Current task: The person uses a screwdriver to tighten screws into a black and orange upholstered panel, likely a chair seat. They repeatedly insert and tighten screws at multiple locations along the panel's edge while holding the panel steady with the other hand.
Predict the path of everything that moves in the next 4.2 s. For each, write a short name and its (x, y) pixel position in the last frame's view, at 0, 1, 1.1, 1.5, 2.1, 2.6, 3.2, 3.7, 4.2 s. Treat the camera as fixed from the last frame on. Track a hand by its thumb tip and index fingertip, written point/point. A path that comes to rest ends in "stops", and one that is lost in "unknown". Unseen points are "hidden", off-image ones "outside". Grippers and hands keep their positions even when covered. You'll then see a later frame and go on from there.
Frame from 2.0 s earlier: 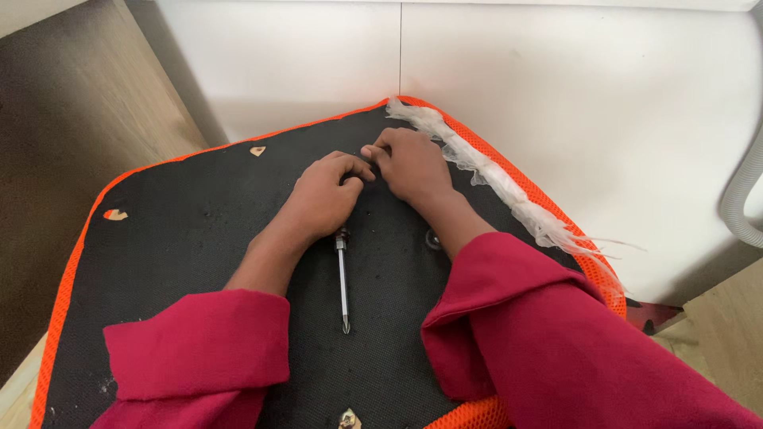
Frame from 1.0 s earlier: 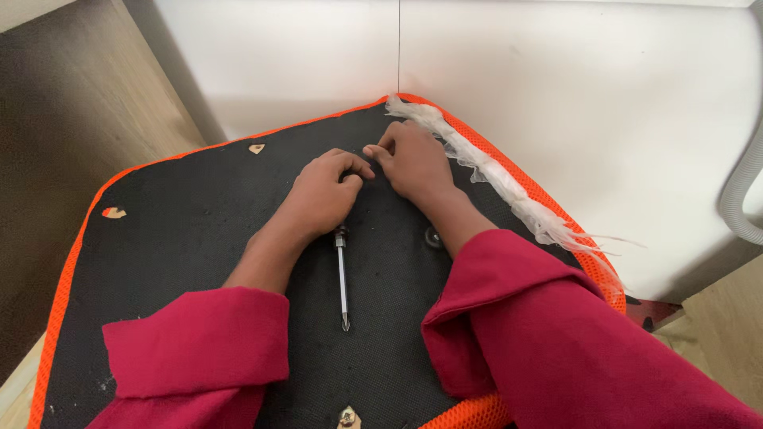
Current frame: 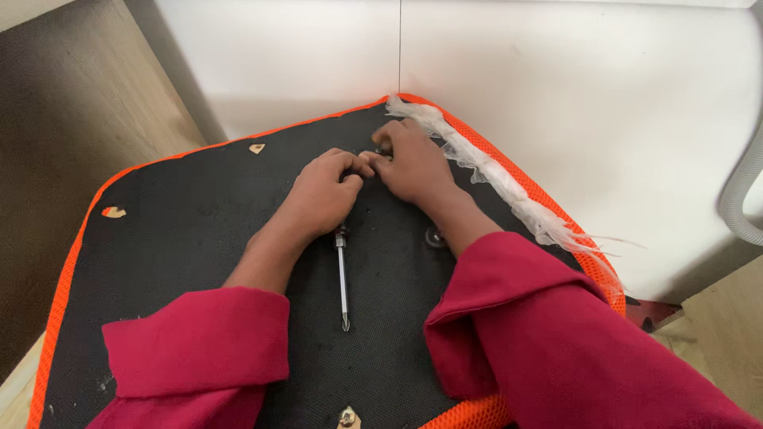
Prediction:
left hand: (355, 178)/(365, 174) (353, 179)/(360, 164) (354, 179)/(362, 164) (354, 181)/(363, 167) (354, 179)/(361, 163) (353, 179)/(362, 161) (353, 180)/(361, 162) (353, 181)/(360, 162) (341, 135)/(339, 148)

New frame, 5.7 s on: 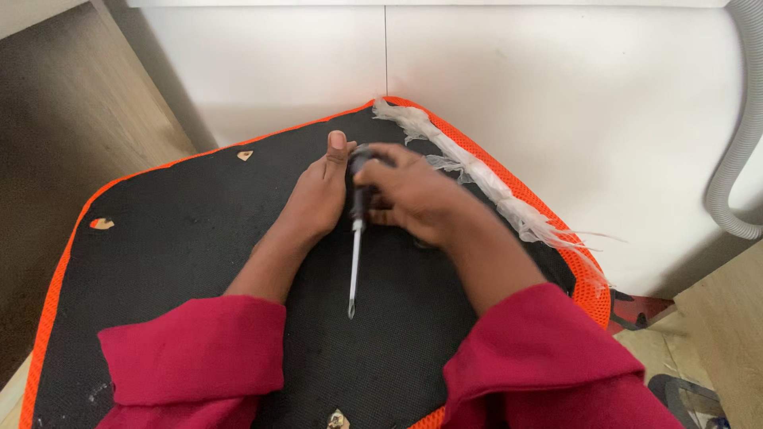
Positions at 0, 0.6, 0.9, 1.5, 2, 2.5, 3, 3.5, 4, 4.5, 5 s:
black and red screwdriver: (359, 222) (419, 90) (393, 106) (394, 102) (393, 99) (384, 86) (384, 88) (380, 85) (381, 86) (380, 86) (387, 89)
left hand: (340, 133)/(351, 148) (343, 181)/(340, 134) (348, 185)/(340, 133) stops
right hand: (358, 172)/(361, 150) (443, 63)/outside (402, 88)/(435, 19) (403, 91)/(435, 21) (399, 87)/(427, 17) (389, 66)/outside (390, 66)/outside (383, 66)/outside (387, 74)/outside (380, 77)/(397, 2) (385, 77)/(413, 2)

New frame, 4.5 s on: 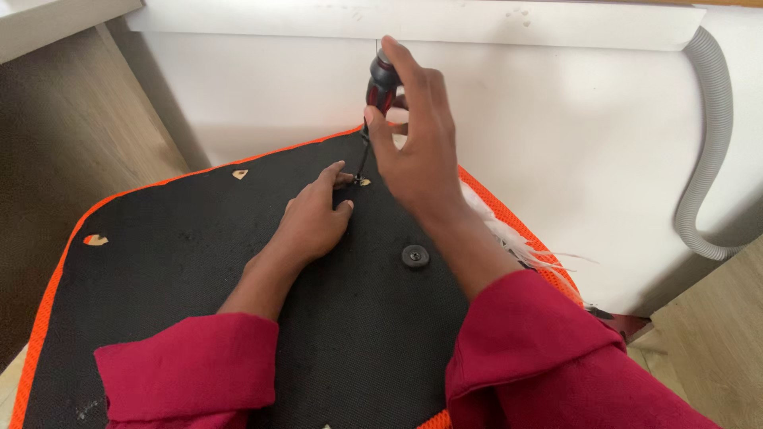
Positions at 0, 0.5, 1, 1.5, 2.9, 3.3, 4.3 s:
right hand: (373, 110)/(388, 47) (378, 110)/(402, 45) (376, 108)/(390, 45) (385, 107)/(402, 46) (368, 125)/(391, 63) (374, 120)/(395, 63) (371, 123)/(389, 67)

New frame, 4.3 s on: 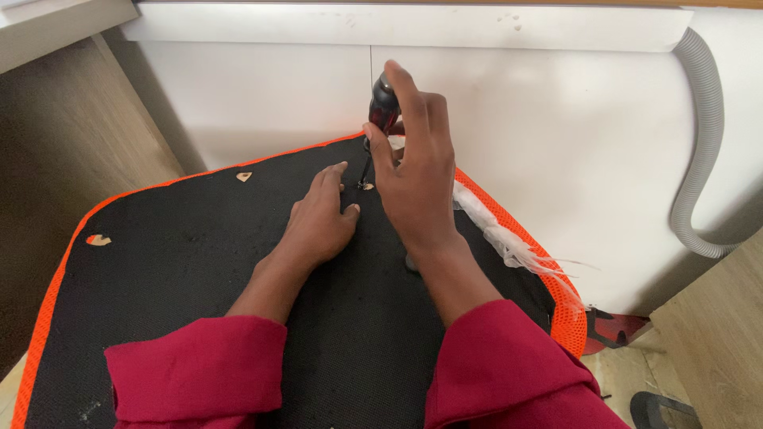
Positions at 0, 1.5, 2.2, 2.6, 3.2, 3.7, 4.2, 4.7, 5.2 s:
right hand: (372, 124)/(391, 68) (375, 121)/(396, 70) (373, 123)/(399, 77) (369, 114)/(395, 61) (369, 123)/(395, 71) (372, 123)/(403, 68) (375, 127)/(409, 75) (374, 136)/(407, 83) (365, 121)/(393, 69)

